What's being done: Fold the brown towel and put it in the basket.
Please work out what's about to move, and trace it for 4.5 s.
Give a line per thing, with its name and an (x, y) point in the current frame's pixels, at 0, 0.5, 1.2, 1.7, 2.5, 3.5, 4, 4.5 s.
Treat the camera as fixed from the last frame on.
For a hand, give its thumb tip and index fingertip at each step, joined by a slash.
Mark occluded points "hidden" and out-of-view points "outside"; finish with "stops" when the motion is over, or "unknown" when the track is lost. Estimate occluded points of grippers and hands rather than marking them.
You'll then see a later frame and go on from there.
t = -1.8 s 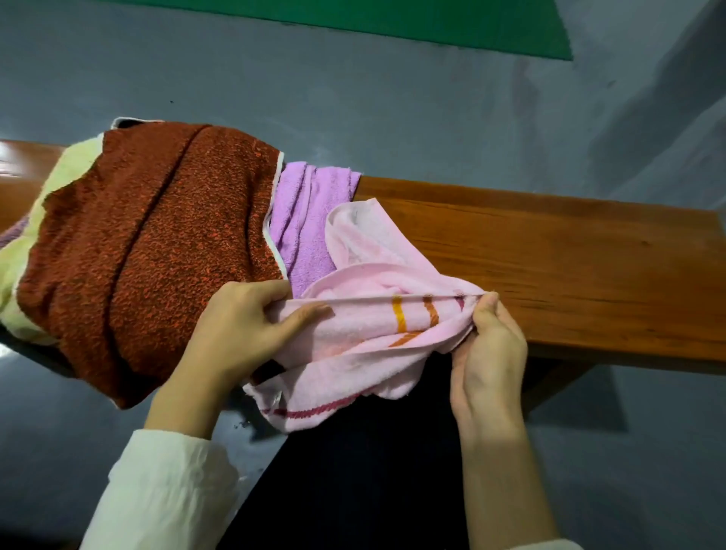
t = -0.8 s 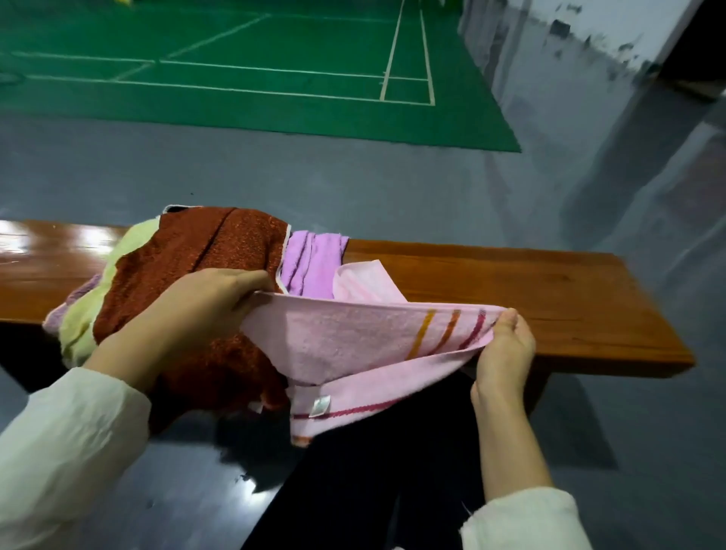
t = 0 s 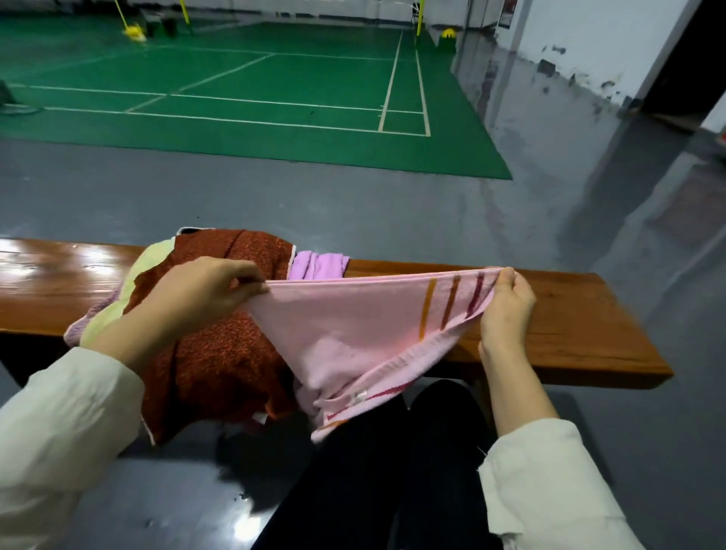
pink striped towel: (363, 335) (365, 279) (389, 216) (407, 305) (405, 339) (405, 327) (437, 340) (407, 362)
left hand: (273, 285)/(263, 284) (244, 188)/(239, 184) (254, 40)/(253, 68) (294, 261)/(294, 262) (326, 302)/(322, 304) (347, 283)/(342, 283) (369, 304)/(372, 307) (382, 332)/(380, 317)
right hand: (504, 270)/(490, 279) (559, 170)/(532, 182) (593, 80)/(569, 99) (553, 290)/(537, 283) (329, 314)/(329, 298) (351, 294)/(348, 291) (371, 309)/(371, 308) (391, 322)/(384, 323)

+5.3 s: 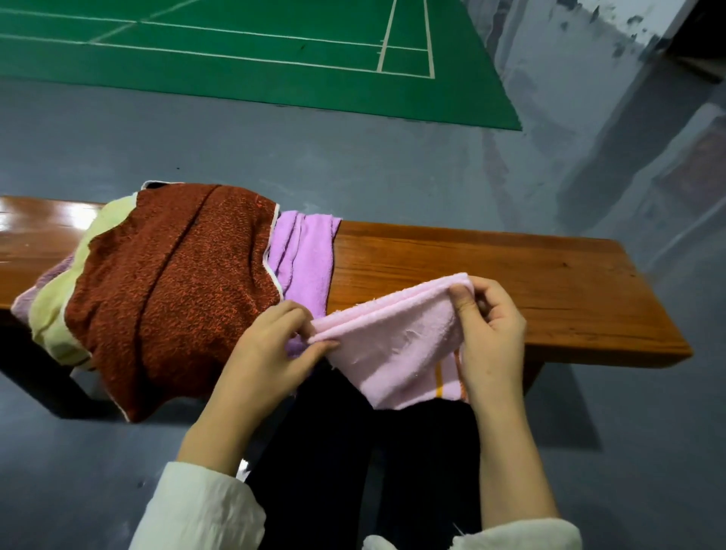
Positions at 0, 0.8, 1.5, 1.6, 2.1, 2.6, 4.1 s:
pink striped towel: (403, 344) (449, 208) (428, 156) (404, 258) (386, 300) (379, 295) (566, 355)
left hand: (338, 339)/(310, 344) (354, 86)/(365, 99) (324, 126)/(340, 127) (320, 231)/(333, 233) (347, 247)/(333, 265) (346, 259)/(331, 266) (484, 270)/(487, 277)
right hand: (456, 283)/(449, 282) (610, 76)/(594, 95) (547, 131)/(521, 143) (492, 234)/(479, 238) (457, 265)/(450, 271) (429, 267)/(433, 266) (618, 328)/(626, 315)

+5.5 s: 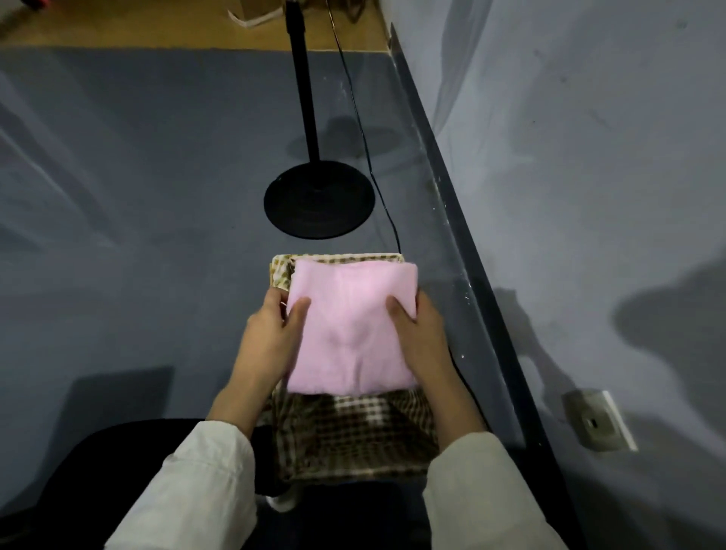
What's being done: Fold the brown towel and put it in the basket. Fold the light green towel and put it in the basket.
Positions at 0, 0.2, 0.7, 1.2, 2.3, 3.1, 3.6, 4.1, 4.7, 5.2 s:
left hand: (305, 295)/(293, 306) (311, 292)/(300, 300) (307, 291)/(298, 294) (207, 311)/(203, 315) unknown
right hand: (388, 291)/(401, 281) (385, 287)/(403, 275) (380, 293)/(382, 291) (273, 298)/(277, 304) unknown

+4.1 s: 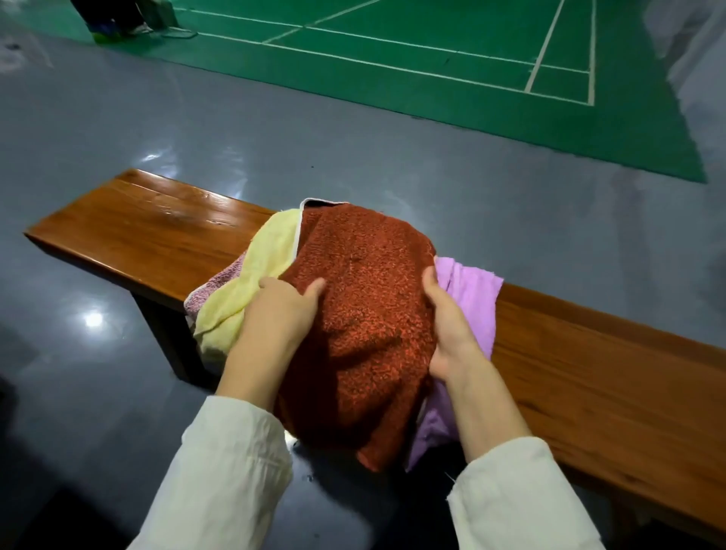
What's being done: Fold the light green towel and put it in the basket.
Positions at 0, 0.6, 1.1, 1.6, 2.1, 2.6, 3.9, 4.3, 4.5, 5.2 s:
brown patterned towel: (361, 323) (477, 333) (662, 451) (633, 442) (638, 454) (586, 446) (566, 443) (558, 423) (533, 433) (551, 462)
left hand: (314, 273)/(275, 284) (544, 251)/(526, 199) (701, 410)/(681, 385) (700, 536)/(673, 509) (664, 507)/(627, 465) (523, 434)/(538, 425) (472, 363)/(463, 378) (504, 401)/(496, 414) (439, 373)/(432, 374) (479, 397)/(477, 391)
right hand: (417, 274)/(388, 283) (547, 235)/(515, 228) outside/(722, 394) (691, 451)/(678, 438) (685, 460)/(702, 468) (609, 433)/(608, 448) (605, 443)/(603, 447) (560, 441)/(566, 445) (589, 438)/(605, 452) (617, 443)/(629, 463)

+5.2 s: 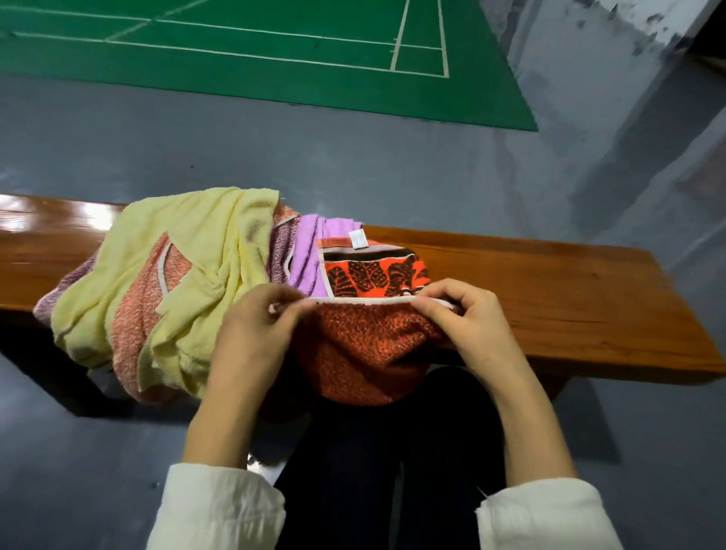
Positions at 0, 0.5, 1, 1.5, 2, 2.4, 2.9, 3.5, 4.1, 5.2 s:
brown patterned towel: (365, 327) (369, 333) (351, 337) (392, 330) (402, 359) (415, 360) (386, 345) (369, 340) (371, 325) (397, 226)
left hand: (313, 300)/(310, 295) (334, 299)/(331, 307) (272, 293)/(271, 307) (389, 261)/(403, 252) (437, 301)/(418, 301) (451, 294)/(414, 307) (392, 317)/(345, 324) (307, 286)/(267, 312) (290, 253)/(261, 280) (233, 88)/(235, 86)
right hand: (411, 301)/(412, 307) (408, 317)/(409, 319) (440, 295)/(430, 290) (406, 249)/(403, 252) (440, 287)/(424, 283) (434, 314)/(425, 300) (479, 288)/(473, 278) (506, 290)/(491, 283) (527, 272)/(516, 266) (627, 110)/(625, 102)

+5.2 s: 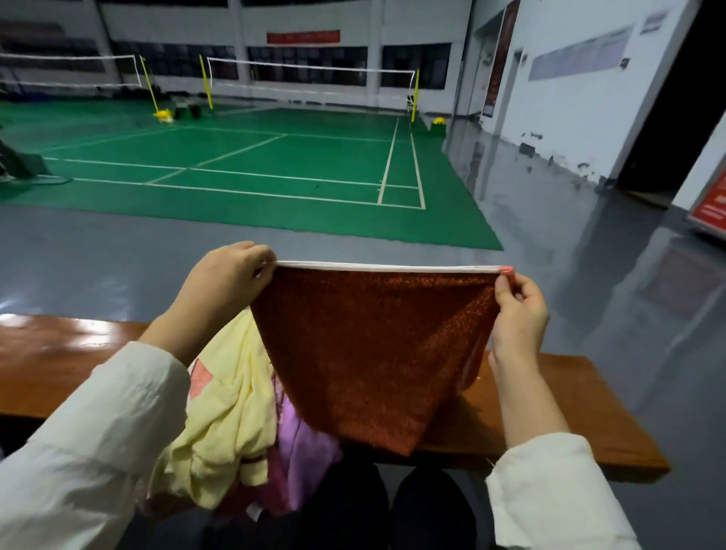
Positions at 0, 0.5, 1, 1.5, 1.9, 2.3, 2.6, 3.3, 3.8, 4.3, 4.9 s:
brown patterned towel: (369, 346) (373, 325) (385, 276) (376, 421) (371, 428) (378, 420) (378, 423) (354, 416) (363, 432) (367, 425) (383, 391)
left hand: (268, 264)/(269, 263) (260, 212)/(261, 219) (265, 167)/(267, 181) (285, 382)/(281, 386) (300, 377)/(304, 376) (301, 367)/(302, 368) (304, 364)/(291, 364) (327, 357)/(326, 351) (349, 392)/(344, 380) (318, 434)/(307, 431) (334, 362)/(323, 345)
right hand: (502, 275)/(499, 271) (542, 243)/(534, 252) (541, 209)/(536, 200) (493, 402)/(485, 401) (457, 396)/(458, 380) (308, 374)/(307, 372) (322, 368)/(318, 372) (331, 369)/(331, 363) (341, 384)/(334, 368) (387, 369)/(381, 369) (428, 329)/(426, 331)

